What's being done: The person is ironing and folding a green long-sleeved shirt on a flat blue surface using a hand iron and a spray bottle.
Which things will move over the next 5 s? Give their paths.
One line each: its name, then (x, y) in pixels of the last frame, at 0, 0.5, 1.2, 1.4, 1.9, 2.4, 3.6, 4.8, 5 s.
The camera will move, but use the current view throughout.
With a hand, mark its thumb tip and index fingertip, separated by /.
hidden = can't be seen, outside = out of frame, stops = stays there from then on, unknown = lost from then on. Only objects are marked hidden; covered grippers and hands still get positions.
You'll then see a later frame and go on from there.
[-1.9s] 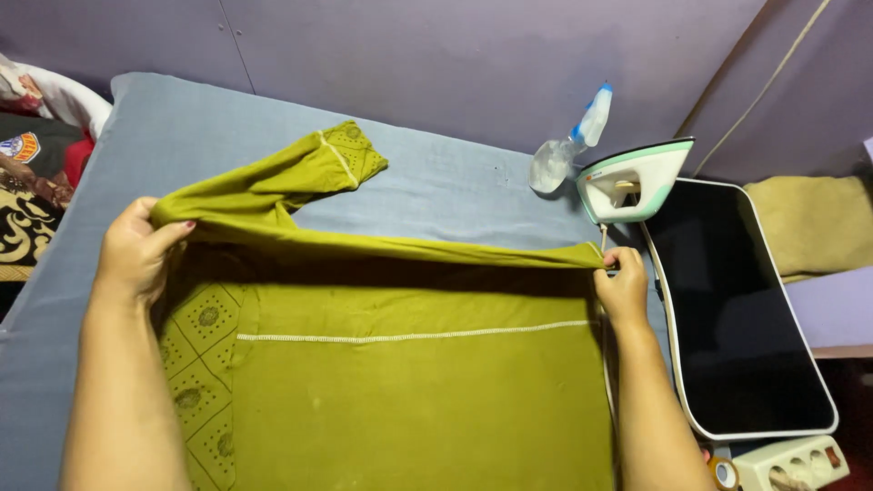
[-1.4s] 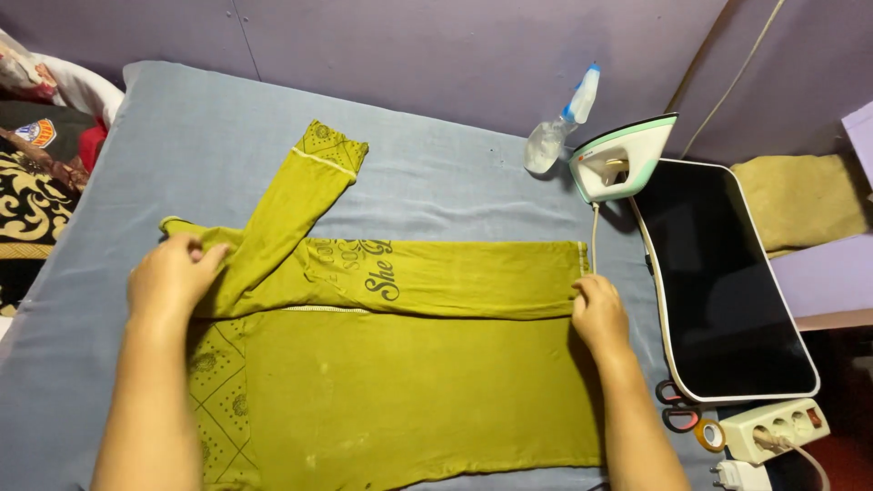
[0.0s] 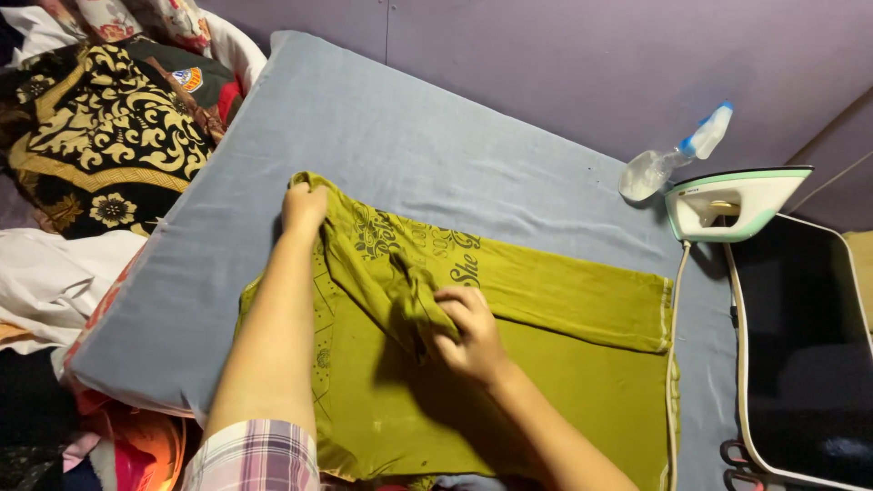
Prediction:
green long-sleeved shirt: (443, 361) (443, 340) (446, 337) (447, 334) (457, 326) (447, 324) stops
white and mint-green iron: (731, 205) (731, 205) (731, 205) (731, 205) (731, 205) (731, 205) (718, 304) (668, 296) (691, 307)
left hand: (328, 190)/(321, 197) (294, 174)/(303, 176) (285, 181)/(292, 182) (329, 197)/(301, 187) (453, 295)/(443, 286) (538, 294)/(530, 260) (598, 296)/(597, 269) (572, 283)/(566, 244) (533, 268)/(524, 233)
right hand: (440, 332)/(444, 313) (543, 396)/(525, 377) (659, 273)/(659, 270) (661, 291)/(666, 280) (656, 289)/(668, 272) (638, 267)/(661, 248) (742, 278)/(770, 256) (681, 278)/(705, 255) (702, 284)/(729, 264)

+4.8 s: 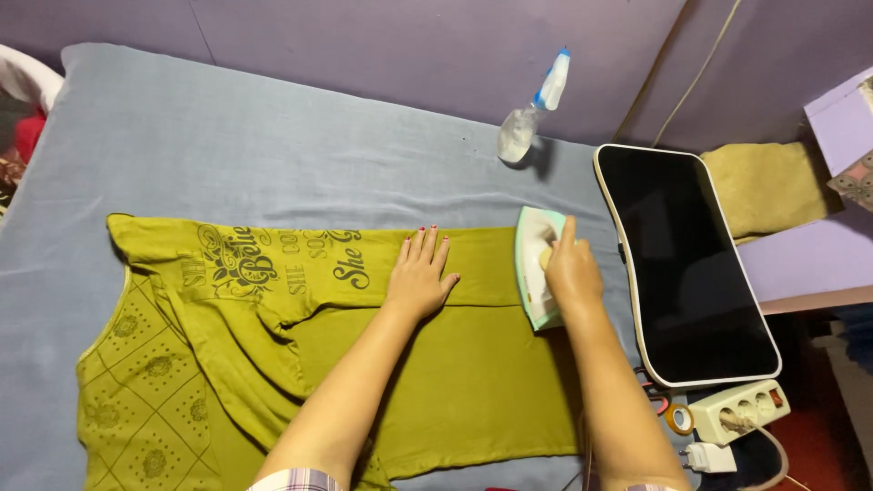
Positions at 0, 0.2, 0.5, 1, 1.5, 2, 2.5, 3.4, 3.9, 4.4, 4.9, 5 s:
green long-sleeved shirt: (334, 341) (334, 341) (334, 341) (347, 369) (347, 368) (343, 370) (327, 377) (335, 374) (318, 365) (318, 374) stops
white and mint-green iron: (543, 266) (563, 272) (433, 285) (287, 278) (196, 275) (137, 263) (201, 273) (231, 292) (145, 275) (209, 278) (395, 267) (419, 279)
left hand: (456, 274)/(443, 237) (414, 270)/(399, 235) (244, 260)/(208, 229) (124, 243)/(78, 226) (103, 227)/(92, 234) (95, 247)/(89, 249) (129, 287)/(100, 305) (108, 317)/(119, 330) (84, 315)/(95, 342) (89, 311)/(99, 333) stops
right hand: (549, 247)/(566, 220) (569, 248)/(588, 223) (450, 262)/(455, 239) (292, 267)/(294, 242) (200, 261)/(203, 234) (132, 248)/(148, 225) (218, 251)/(221, 222) (259, 273)/(256, 239) (165, 261)/(159, 233) (234, 254)/(239, 229) (417, 252)/(421, 224) (443, 259)/(449, 232)

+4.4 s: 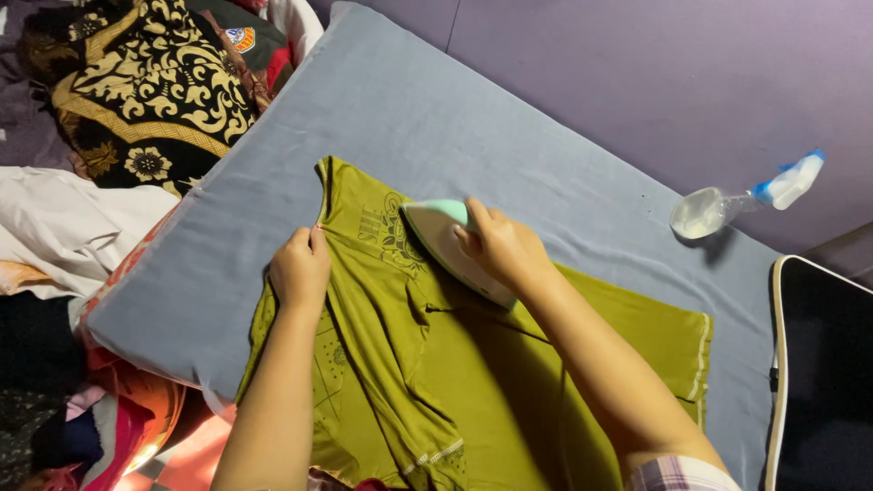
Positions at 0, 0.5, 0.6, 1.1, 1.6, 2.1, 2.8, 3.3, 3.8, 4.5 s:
green long-sleeved shirt: (471, 361) (468, 360) (463, 359) (451, 351) (449, 340) (447, 347) (481, 363) (490, 362) (480, 362) (475, 356)
white and mint-green iron: (458, 248) (615, 305) (634, 326) (748, 346) (822, 255) (803, 269) stops
left hand: (318, 226)/(314, 245) (319, 222)/(312, 242) (318, 222)/(311, 239) (314, 221)/(305, 244) (311, 222)/(304, 245) (330, 216)/(306, 233) (340, 222)/(320, 236) (347, 222)/(328, 231) (359, 204)/(344, 195) (387, 209)/(375, 199)
right hand: (459, 228)/(472, 207) (613, 292)/(630, 267) (638, 309)/(656, 286) (761, 328)/(785, 326) (795, 279)/(833, 284) (731, 295)/(770, 306) outside/(458, 464) outside (620, 366)/(630, 340) (599, 321)/(607, 310)

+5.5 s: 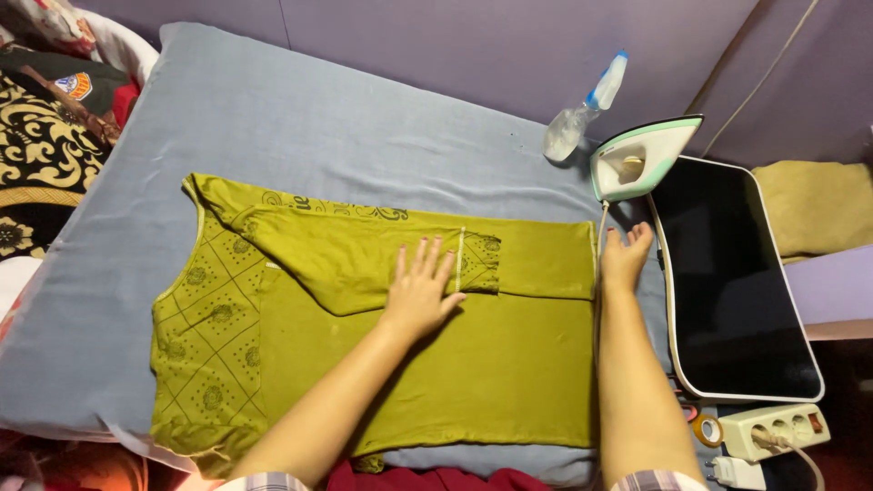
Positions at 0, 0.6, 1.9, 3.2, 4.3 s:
white and mint-green iron: (641, 160) (646, 180) (410, 273) (400, 271) (429, 266)
left hand: (457, 289)/(437, 244) (431, 276)/(406, 242) (321, 248)/(291, 217) (290, 239)/(264, 212) (331, 251)/(307, 222)
right hand: (608, 229)/(632, 220) (644, 198)/(660, 192) (411, 242)/(426, 223) (400, 241)/(409, 221) (438, 236)/(453, 211)

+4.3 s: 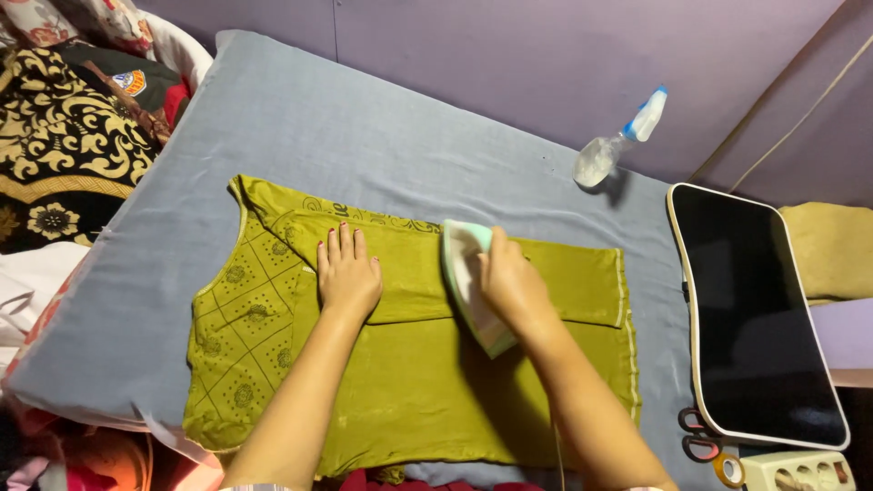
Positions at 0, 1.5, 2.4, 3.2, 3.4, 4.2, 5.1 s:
green long-sleeved shirt: (409, 344) (409, 344) (409, 344) (424, 329) (422, 320) (423, 286) (425, 287)
white and mint-green iron: (477, 284) (705, 174) (677, 184) stops
left hand: (374, 259)/(353, 229) (495, 285)/(475, 246) (551, 465)/(560, 404) (237, 421)/(188, 406) (245, 442)/(247, 421) (230, 269)/(232, 272) (262, 350)/(238, 368)
right hand: (486, 255)/(501, 231) (693, 195)/(722, 192) (641, 384)/(656, 371) (613, 475)/(612, 438) (618, 467)/(619, 445) (629, 322)/(629, 315) (487, 349)/(490, 335)

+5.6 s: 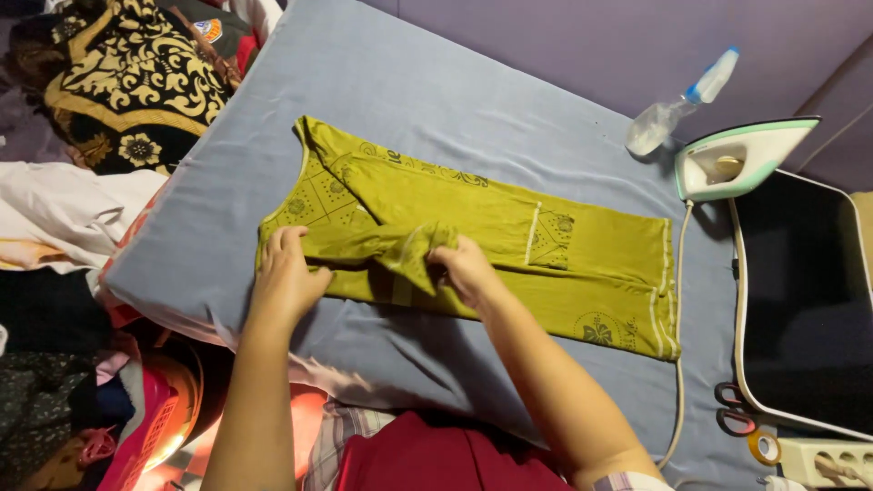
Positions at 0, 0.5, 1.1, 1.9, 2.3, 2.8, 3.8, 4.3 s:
left hand: (333, 255)/(318, 235) (291, 252)/(271, 246) (278, 232)/(265, 231) (267, 250)/(257, 243) (290, 241)/(292, 227) (389, 206)/(375, 191) (367, 227)/(349, 203) (551, 313)/(550, 271)
right hand: (426, 254)/(420, 244) (480, 98)/(472, 95) (524, 75)/(517, 58) (550, 225)/(536, 200) (547, 241)/(539, 225) (644, 264)/(639, 256) (685, 305)/(684, 295) (712, 190)/(739, 183)

